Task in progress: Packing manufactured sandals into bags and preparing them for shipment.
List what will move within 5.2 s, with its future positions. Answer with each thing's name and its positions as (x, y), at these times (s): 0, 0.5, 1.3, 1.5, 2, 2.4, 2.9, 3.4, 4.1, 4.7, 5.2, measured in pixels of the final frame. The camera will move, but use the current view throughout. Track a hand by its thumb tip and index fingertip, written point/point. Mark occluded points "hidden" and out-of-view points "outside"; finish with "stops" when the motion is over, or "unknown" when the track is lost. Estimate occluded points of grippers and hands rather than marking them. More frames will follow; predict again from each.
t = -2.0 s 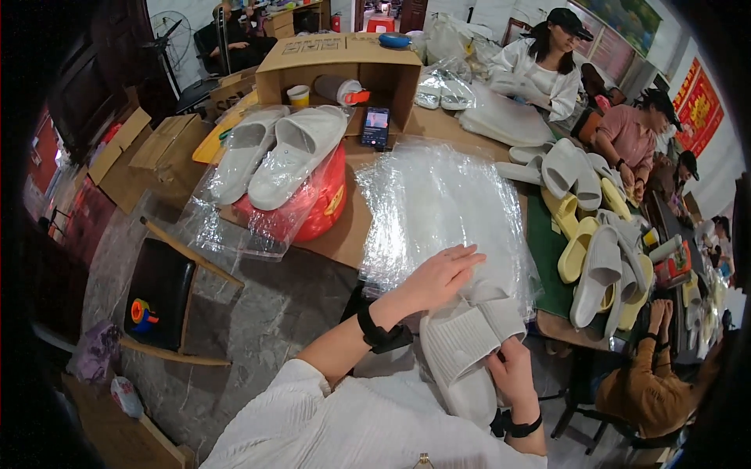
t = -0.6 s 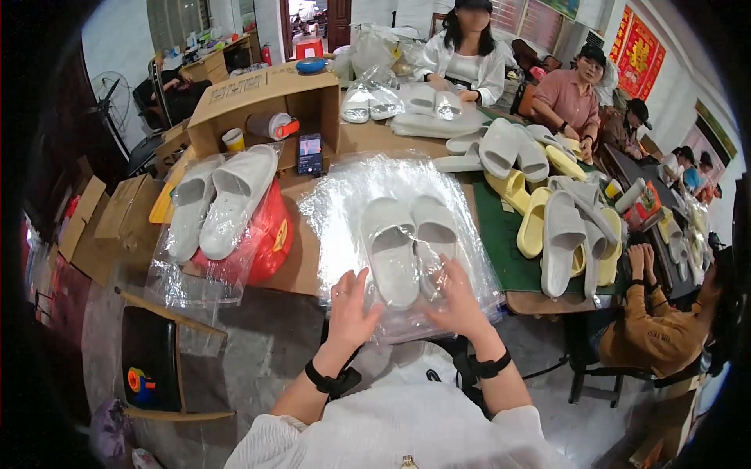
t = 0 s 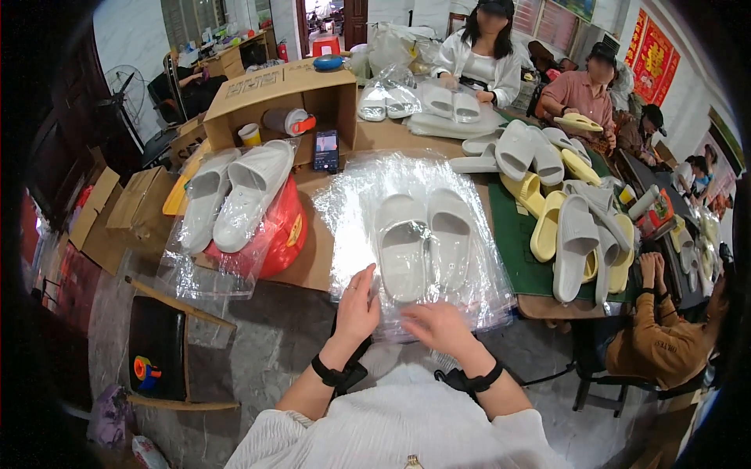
pair of light grey sandals: (425, 244) (423, 236) (420, 235) (420, 238) (424, 239) (424, 243) (423, 243) (425, 243) (430, 245) (452, 239) (440, 244)
clear plastic bag: (427, 256) (422, 253) (422, 255) (421, 258) (423, 257) (427, 246) (423, 244) (425, 244) (430, 245) (452, 239) (440, 244)
left hand: (374, 299)/(372, 265) (369, 293)/(357, 261) (355, 296)/(363, 276) (353, 297)/(362, 279) (353, 309)/(364, 291) (365, 278)/(357, 286) (360, 265)/(359, 280) (391, 277)/(362, 254) (400, 262)/(392, 256) (418, 277)/(425, 267) (403, 296)/(404, 272)
right hand: (409, 326)/(410, 308) (446, 318)/(448, 314) (473, 291)/(483, 274) (483, 296)/(489, 271) (481, 310)/(476, 297) (484, 285)/(487, 292) (473, 281)/(484, 290) (472, 281)/(483, 289) (477, 280)/(488, 286) (473, 289)/(496, 265) (451, 303)/(465, 280)

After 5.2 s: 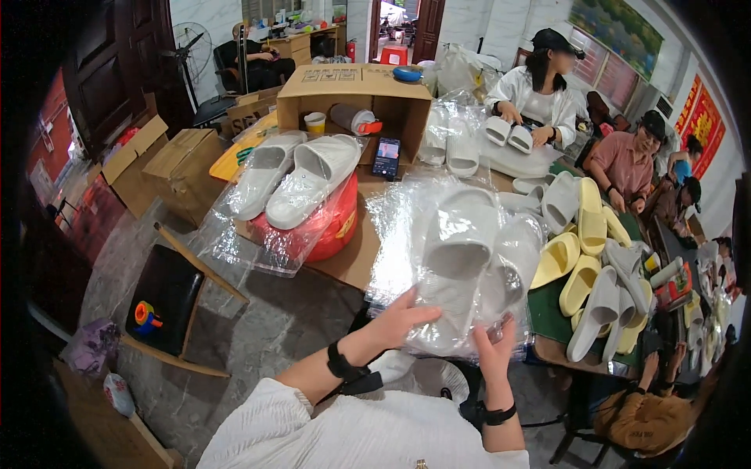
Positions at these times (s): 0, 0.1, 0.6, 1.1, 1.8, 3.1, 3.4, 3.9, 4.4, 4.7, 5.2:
pair of light grey sandals: (476, 270) (456, 260) (276, 143) (276, 145) (287, 146) (293, 155) stops
clear plastic bag: (476, 270) (456, 260) (276, 147) (275, 149) (289, 149) (293, 159) stops
pair of yellow sandals: (573, 239) (573, 239) (573, 239) (573, 239) (573, 239) (580, 216) (533, 255) (490, 273) (476, 275) (473, 273) (549, 307)
left hand: (437, 309)/(440, 287) (414, 303)/(423, 282) (236, 176)/(237, 160) (249, 168)/(238, 154) (238, 176)/(223, 155) (430, 336)/(439, 300) (428, 337)/(436, 304) (428, 337)/(436, 304) (428, 338)/(436, 305) (427, 338)/(436, 304) (431, 323)/(439, 281)
right hand: (476, 327)/(493, 308) (470, 335)/(485, 309) (485, 333)/(488, 316) (483, 331)/(489, 322) (553, 306)/(561, 302) (588, 237)/(597, 234) (580, 245)/(583, 233) (531, 262)/(536, 255) (485, 276)/(502, 263) (472, 270)/(485, 268) (550, 314)/(552, 305)

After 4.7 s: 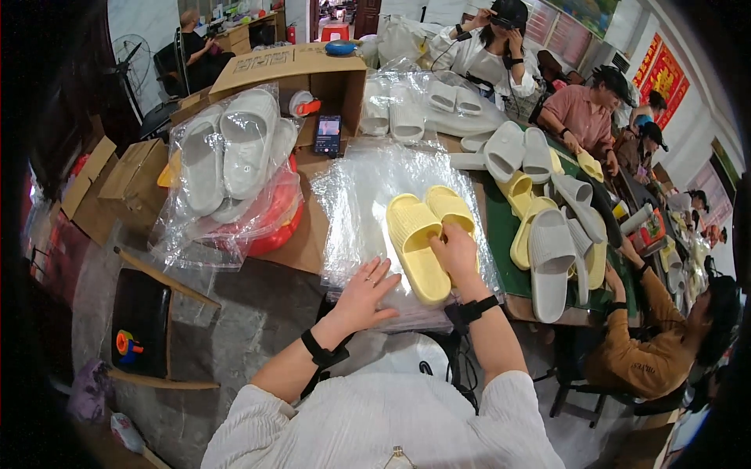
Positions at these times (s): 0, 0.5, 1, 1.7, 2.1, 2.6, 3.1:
pair of yellow sandals: (432, 240) (516, 265) (525, 318) (498, 316) (434, 326) (469, 326) (437, 325)
left hand: (395, 313)/(398, 278) (395, 298)/(397, 254) (406, 307)/(412, 268) (396, 260)/(399, 255) (407, 283)/(413, 268) (403, 278)/(408, 266) (412, 269)/(420, 253)
right hand: (430, 237)/(443, 233) (519, 272)/(519, 262) (526, 314)/(529, 301) (494, 319)/(499, 303) (447, 334)/(449, 319) (465, 338)/(471, 317) (456, 330)/(462, 322)

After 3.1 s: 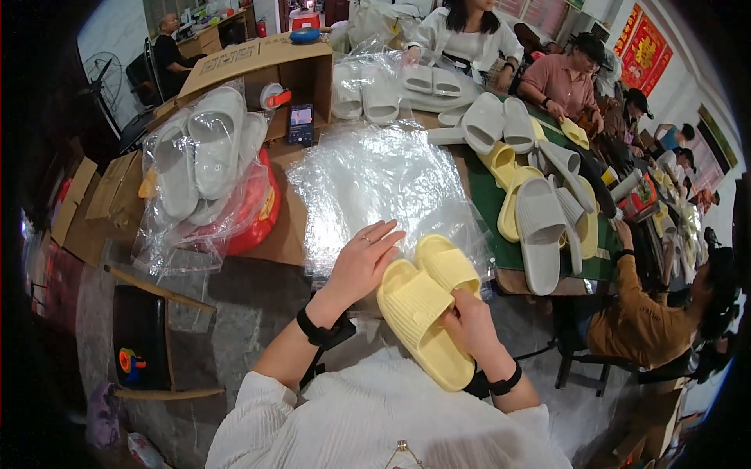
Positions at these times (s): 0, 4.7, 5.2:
pair of yellow sandals: (428, 307) (403, 197) (406, 197)
clear plastic bag: (393, 209) (407, 225) (408, 224)
right hand: (448, 311)/(453, 301) (400, 235)/(411, 216) (401, 235)/(411, 216)

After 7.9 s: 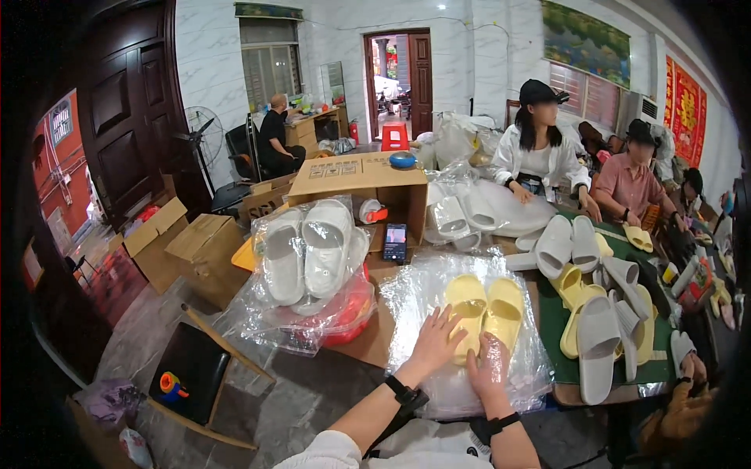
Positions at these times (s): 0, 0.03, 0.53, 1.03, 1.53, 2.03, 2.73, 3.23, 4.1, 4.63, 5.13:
clear plastic bag: (479, 338) (478, 338) (479, 337) (480, 336) (480, 338) (475, 335) (471, 338) (475, 339) (503, 346) stops
right hand: (472, 353)/(484, 338) (472, 353)/(484, 338) (473, 352)/(485, 336) (472, 352)/(485, 336) (472, 353)/(486, 336) (473, 351)/(484, 335) (481, 346)/(490, 331) (475, 352)/(484, 337) (569, 413)/(565, 412) unknown

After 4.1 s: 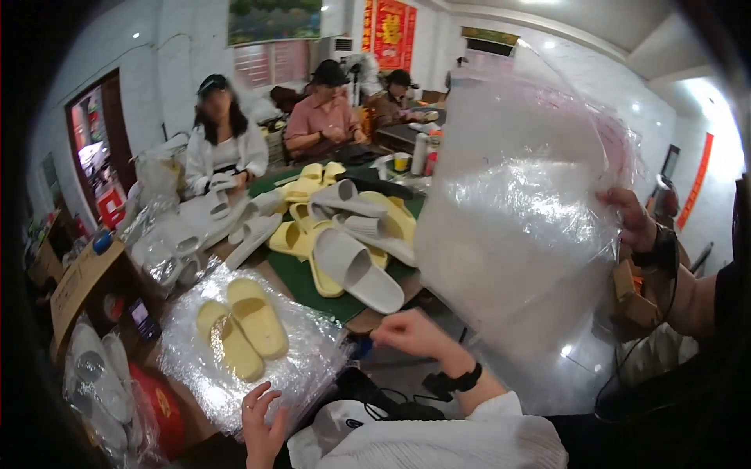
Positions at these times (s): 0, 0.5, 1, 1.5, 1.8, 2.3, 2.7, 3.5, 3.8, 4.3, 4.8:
pair of yellow sandals: (242, 328) (242, 328) (242, 328) (242, 328) (242, 328) (242, 328) (242, 328) (242, 328) (242, 328) (242, 328) (249, 308)
clear plastic bag: (252, 346) (252, 346) (252, 346) (252, 346) (252, 346) (252, 346) (252, 346) (252, 346) (252, 346) (252, 346) (270, 317)
bundle of clear bags with pink strips: (526, 217) (608, 267) (582, 249) (394, 255) (318, 268) (219, 288) (215, 326) (245, 336) (256, 348) (181, 372) (192, 351)
left hand: (284, 413)/(278, 397) (415, 397)/(423, 361) (570, 374)/(564, 271) (430, 313)/(412, 250) (316, 316)/(309, 255) (190, 306)/(188, 281) (201, 369)/(250, 370) (193, 354)/(195, 345) (181, 375)/(187, 366) (184, 397)/(181, 383) (190, 350)/(210, 345)
right hand: (382, 338)/(382, 338) (676, 264)/(664, 257) (665, 273)/(652, 272) (579, 270)/(559, 264) (503, 243)/(469, 270) (421, 255)/(395, 273) (320, 306)/(311, 313) (315, 319)/(301, 322) (313, 288)/(300, 293) (221, 308)/(194, 306) (232, 322)/(246, 315)

